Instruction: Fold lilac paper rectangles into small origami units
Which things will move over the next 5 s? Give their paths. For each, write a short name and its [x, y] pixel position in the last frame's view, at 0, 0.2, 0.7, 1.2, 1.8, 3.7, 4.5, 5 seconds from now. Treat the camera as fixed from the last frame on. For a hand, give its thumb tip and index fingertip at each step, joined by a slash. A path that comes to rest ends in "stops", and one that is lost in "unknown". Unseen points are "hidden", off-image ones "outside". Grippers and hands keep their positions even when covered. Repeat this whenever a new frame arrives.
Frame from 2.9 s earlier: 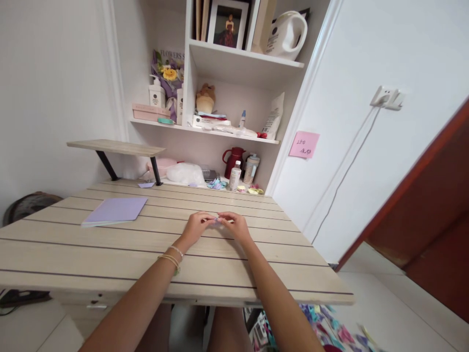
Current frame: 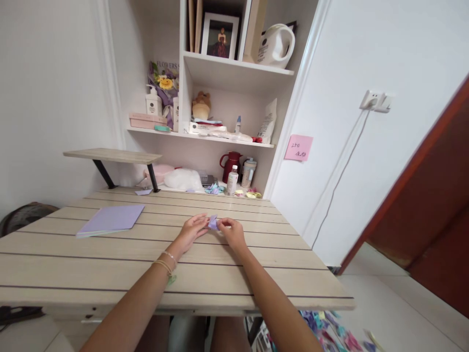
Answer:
lilac paper sheet: [113, 218] [113, 218] [113, 218] [113, 218] [113, 218] hidden [212, 220] [208, 227]
right hand: [219, 225]/[217, 226] [218, 227]/[216, 227] [218, 227]/[217, 228] [215, 226]/[212, 221] [213, 229]/[214, 226] [299, 217]/[303, 209] [226, 218]/[223, 218] [212, 229]/[207, 219]

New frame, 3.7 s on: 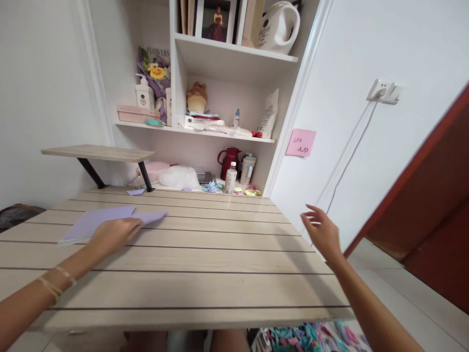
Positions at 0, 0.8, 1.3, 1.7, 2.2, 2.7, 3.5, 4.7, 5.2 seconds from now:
lilac paper sheet: hidden [208, 224] [204, 232] [204, 237] [206, 239] [206, 239] [210, 248] [210, 245] [205, 234]
right hand: [302, 218]/[306, 208] [224, 219]/[221, 219] [208, 234]/[204, 222] [205, 240]/[205, 221] [206, 243]/[207, 219] [206, 241]/[207, 219] [214, 228]/[220, 212] [213, 227]/[221, 212] [211, 229]/[217, 217]

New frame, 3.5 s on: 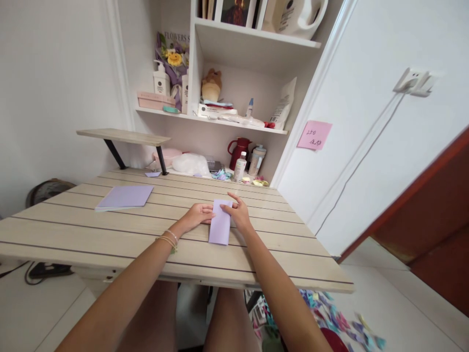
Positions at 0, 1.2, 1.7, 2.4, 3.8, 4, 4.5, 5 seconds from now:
lilac paper sheet: [221, 221] [220, 219] [216, 211] [216, 212] [218, 215] [220, 215] [221, 216] [215, 205]
left hand: [217, 217]/[218, 210] [216, 213]/[218, 209] [212, 207]/[211, 202] [212, 207]/[212, 202] [216, 214]/[214, 214] [217, 214]/[215, 214] [218, 217]/[216, 217] [212, 206]/[210, 206]
right hand: [223, 207]/[229, 195] [223, 206]/[230, 195] [221, 209]/[226, 199] [220, 210]/[225, 200] [227, 200]/[225, 206] [229, 199]/[227, 204] [235, 196]/[231, 204] [224, 202]/[222, 210]

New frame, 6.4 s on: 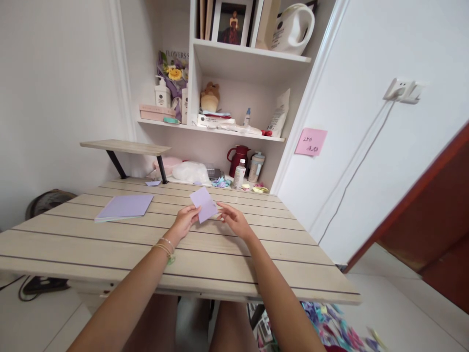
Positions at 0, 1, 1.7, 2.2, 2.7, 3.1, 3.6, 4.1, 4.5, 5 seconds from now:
lilac paper sheet: [204, 205] [212, 210] [216, 227] [217, 220] [219, 222] [219, 219] [217, 218] [220, 222] [215, 234] [215, 216]
left hand: [203, 210]/[202, 208] [212, 221]/[215, 216] [214, 217]/[212, 215] [213, 216]/[210, 214] [213, 216]/[211, 216] [213, 215]/[210, 216] [211, 212]/[208, 214] [213, 218]/[210, 218] [216, 223]/[214, 225] [208, 211]/[208, 209]
right hand: [222, 215]/[217, 205] [224, 216]/[223, 216] [221, 220]/[222, 210] [224, 214]/[222, 213] [226, 212]/[224, 215] [227, 210]/[225, 214] [225, 210]/[225, 216] [228, 211]/[226, 217] [218, 219]/[215, 223] [219, 216]/[223, 204]

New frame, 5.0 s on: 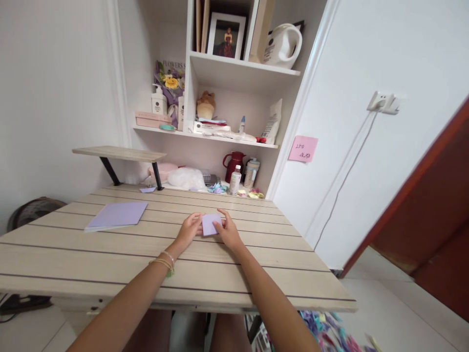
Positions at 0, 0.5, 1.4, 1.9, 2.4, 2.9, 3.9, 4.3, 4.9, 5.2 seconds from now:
lilac paper sheet: [211, 224] [217, 229] [213, 215] [212, 217] [215, 216] [210, 219] [207, 214] [205, 213] [205, 211] [211, 221]
left hand: [205, 219]/[204, 216] [211, 230]/[210, 226] [212, 228]/[213, 224] [214, 229]/[213, 226] [215, 230]/[214, 225] [215, 227]/[214, 225] [212, 222]/[211, 223] [207, 221]/[206, 225] [209, 223]/[209, 222] [212, 226]/[212, 225]
right hand: [215, 223]/[219, 211] [222, 218]/[221, 213] [219, 220]/[223, 215] [218, 220]/[226, 212] [220, 219]/[225, 213] [215, 222]/[222, 214] [222, 214]/[222, 210] [225, 213]/[218, 212] [217, 219]/[216, 219] [214, 223]/[214, 223]

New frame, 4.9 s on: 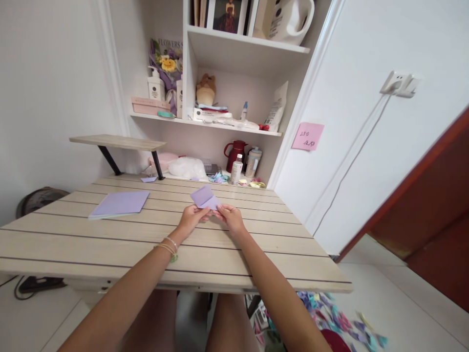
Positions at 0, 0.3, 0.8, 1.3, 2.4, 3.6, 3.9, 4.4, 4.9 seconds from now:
lilac paper sheet: [206, 199] [211, 209] [215, 205] [214, 205] [217, 205] [213, 205] [212, 204] [214, 209] [215, 208]
right hand: [218, 208]/[216, 208] [215, 211]/[214, 211] [222, 206]/[223, 202] [218, 215]/[216, 208] [220, 210]/[226, 210] [215, 214]/[222, 203] [235, 204]/[239, 201] [221, 210]/[219, 210] [218, 211]/[219, 213]

